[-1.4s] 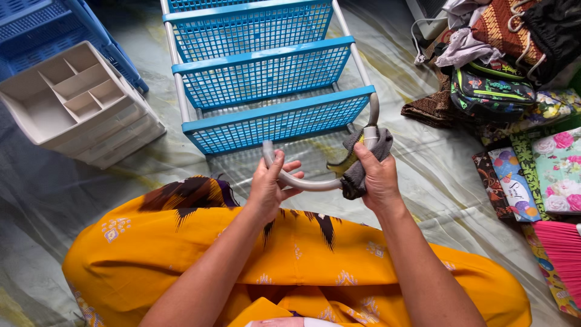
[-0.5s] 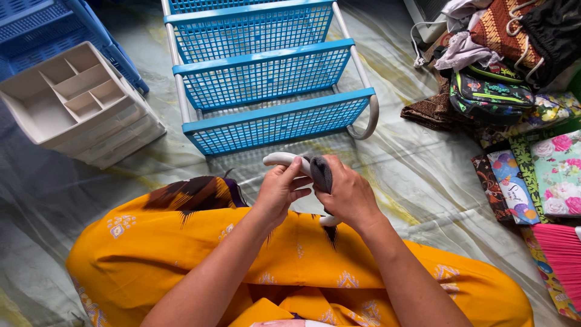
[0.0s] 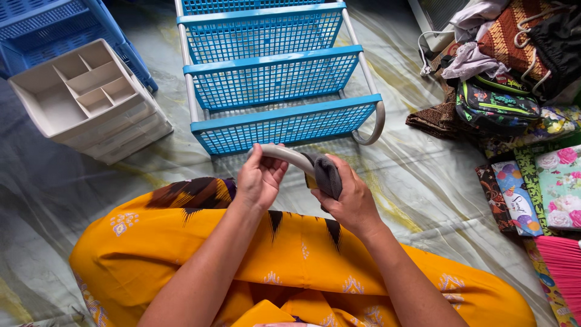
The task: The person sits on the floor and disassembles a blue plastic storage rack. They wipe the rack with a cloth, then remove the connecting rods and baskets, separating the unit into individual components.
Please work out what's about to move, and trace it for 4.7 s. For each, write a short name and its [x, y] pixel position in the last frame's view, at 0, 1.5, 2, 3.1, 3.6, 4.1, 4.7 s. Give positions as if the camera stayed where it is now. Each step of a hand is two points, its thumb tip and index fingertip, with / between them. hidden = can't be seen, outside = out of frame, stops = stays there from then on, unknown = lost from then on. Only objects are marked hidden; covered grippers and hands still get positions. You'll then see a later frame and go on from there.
gray curved plastic handle: [307, 164] [263, 153] [289, 169] [296, 198] [294, 196] [293, 196] [324, 183]
gray and yellow cloth: [327, 176] [362, 208] stops
large turquoise tiered rack: [274, 77] [274, 77] [272, 77] [310, 96] [305, 99] [305, 100] [316, 89]
left hand: [255, 144]/[271, 146] [265, 153]/[270, 154] [174, 130]/[183, 134] [271, 157]/[274, 164] [271, 157]/[274, 160] [272, 157]/[275, 159] [289, 131]/[295, 136]
right hand: [313, 192]/[327, 155] [258, 173]/[265, 151] [281, 178]/[284, 175] [289, 203]/[294, 199] [287, 201]/[292, 197] [285, 202]/[292, 199] [314, 187]/[326, 184]

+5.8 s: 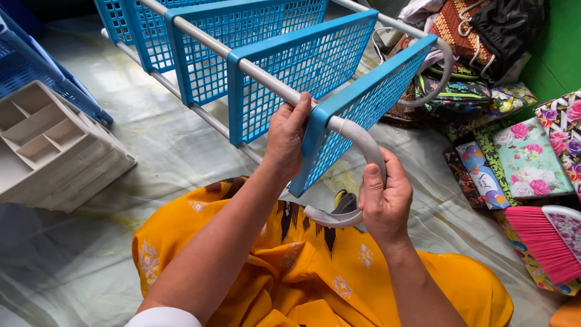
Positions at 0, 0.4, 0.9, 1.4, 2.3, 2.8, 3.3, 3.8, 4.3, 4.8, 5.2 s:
gray curved plastic handle: [377, 171] [348, 168] [336, 167] [327, 170] [324, 168] [339, 154] [341, 151] [364, 175] [380, 161] [400, 128] [360, 143]
large turquoise tiered rack: [300, 71] [288, 70] [279, 77] [273, 81] [276, 78] [283, 68] [289, 71] [287, 79] [300, 67] [312, 54] [298, 43]
left hand: [302, 94]/[312, 103] [299, 98]/[312, 107] [296, 97]/[309, 107] [294, 96]/[309, 107] [295, 95]/[314, 104] [257, 125]/[263, 140] [265, 139]/[266, 148] [231, 93]/[245, 101] [263, 107]/[258, 117] [251, 103]/[246, 118] [238, 99]/[237, 109]
right hand: [370, 166]/[365, 149] [362, 167]/[361, 147] [355, 168]/[360, 148] [351, 167]/[356, 147] [352, 169]/[360, 150] [369, 157]/[373, 140] [369, 152]/[358, 158] [409, 154]/[387, 160] [408, 158]/[389, 165] [389, 153]/[368, 156] [408, 108]/[395, 109]

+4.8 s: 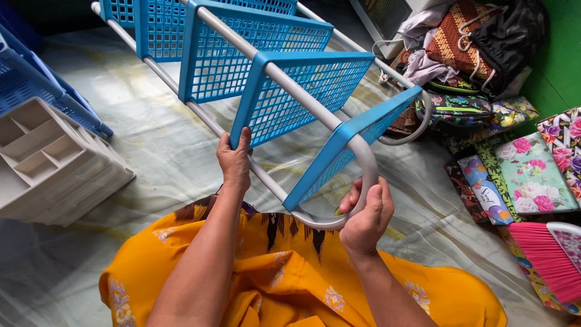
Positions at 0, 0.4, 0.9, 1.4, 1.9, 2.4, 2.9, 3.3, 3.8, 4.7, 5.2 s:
gray curved plastic handle: [366, 195] [352, 168] outside hidden hidden hidden hidden hidden hidden hidden hidden
large turquoise tiered rack: [300, 93] [290, 74] outside outside outside hidden hidden hidden hidden outside outside
left hand: [247, 127]/[242, 141] [233, 124]/[234, 132] [197, 38]/[195, 38] outside outside outside outside outside outside outside outside
right hand: [379, 182]/[358, 183] [399, 133]/[387, 133] [413, 32]/[399, 28] outside outside outside outside outside outside outside outside

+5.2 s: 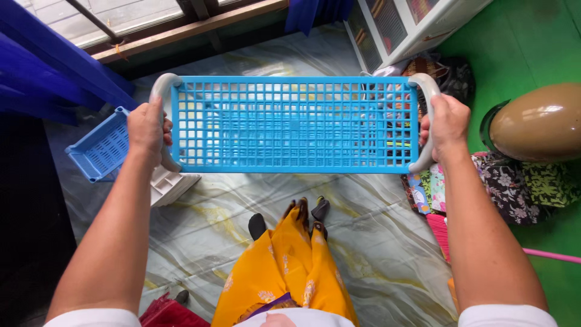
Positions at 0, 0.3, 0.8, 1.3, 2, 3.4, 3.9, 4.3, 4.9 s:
gray curved plastic handle: [156, 121] [156, 119] [171, 121] [259, 91] [489, 162] [491, 166] [491, 166] hidden hidden
large turquoise tiered rack: [294, 125] [298, 123] [304, 132] [379, 156] [534, 264] [520, 256] [493, 240] [396, 184] [396, 184]
left hand: [158, 95]/[165, 114] [166, 95]/[171, 114] [188, 116]/[192, 121] [264, 89]/[253, 80] [486, 154]/[471, 155] [490, 245]/[504, 216] [341, 232]/[335, 220] [226, 217]/[219, 215] [126, 115]/[134, 118]
right hand: [436, 98]/[426, 98] [443, 102]/[431, 106] [455, 117]/[426, 129] [546, 199]/[490, 185] outside [521, 285]/[563, 287] [523, 274]/[544, 278] [341, 210]/[343, 204] [224, 140]/[225, 137]

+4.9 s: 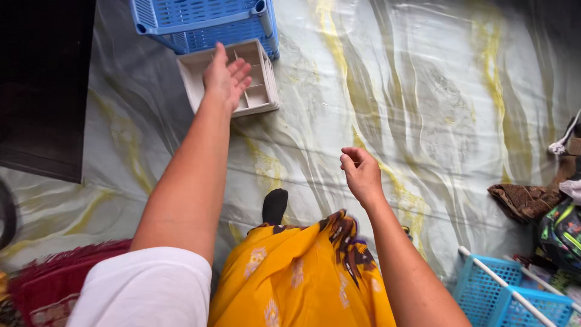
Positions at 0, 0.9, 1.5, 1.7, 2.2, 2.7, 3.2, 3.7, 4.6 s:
gray and yellow cloth: [430, 304] [430, 304] [430, 304] hidden hidden hidden hidden hidden outside
small blue three-tier rack: [207, 20] [317, 24] [506, 177] [494, 166] [541, 136] outside outside outside outside
left hand: [218, 46]/[224, 54] outside [449, 178]/[442, 166] [442, 169]/[436, 159] [501, 93]/[486, 88] [568, 98]/[558, 105] outside/[576, 107] [505, 106]/[489, 105] outside/[372, 320]
right hand: [344, 157]/[344, 152] [413, 185]/[411, 180] [498, 241]/[497, 234] [551, 315]/[549, 305] outside [443, 318]/[445, 307] outside outside outside

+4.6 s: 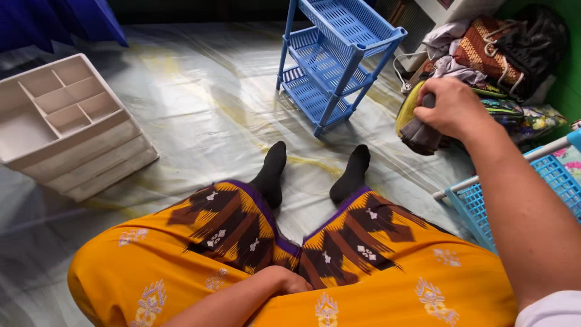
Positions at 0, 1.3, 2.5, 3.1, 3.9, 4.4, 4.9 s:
gray and yellow cloth: [419, 120] [370, 171] stops
small blue three-tier rack: [334, 62] [334, 62] [280, 94] [277, 98] [269, 87] [287, 95] [279, 77]
left hand: [311, 309]/[311, 288] [262, 175]/[256, 172] [245, 137]/[225, 118] [251, 143]/[241, 133] [224, 126]/[238, 131] [220, 116]/[242, 125] [229, 122]/[229, 113]
right hand: [419, 111]/[424, 101] [333, 137]/[349, 119] [292, 150]/[289, 156] [301, 161]/[297, 156] [329, 139]/[331, 139] [347, 131]/[350, 130] [333, 131]/[337, 122]

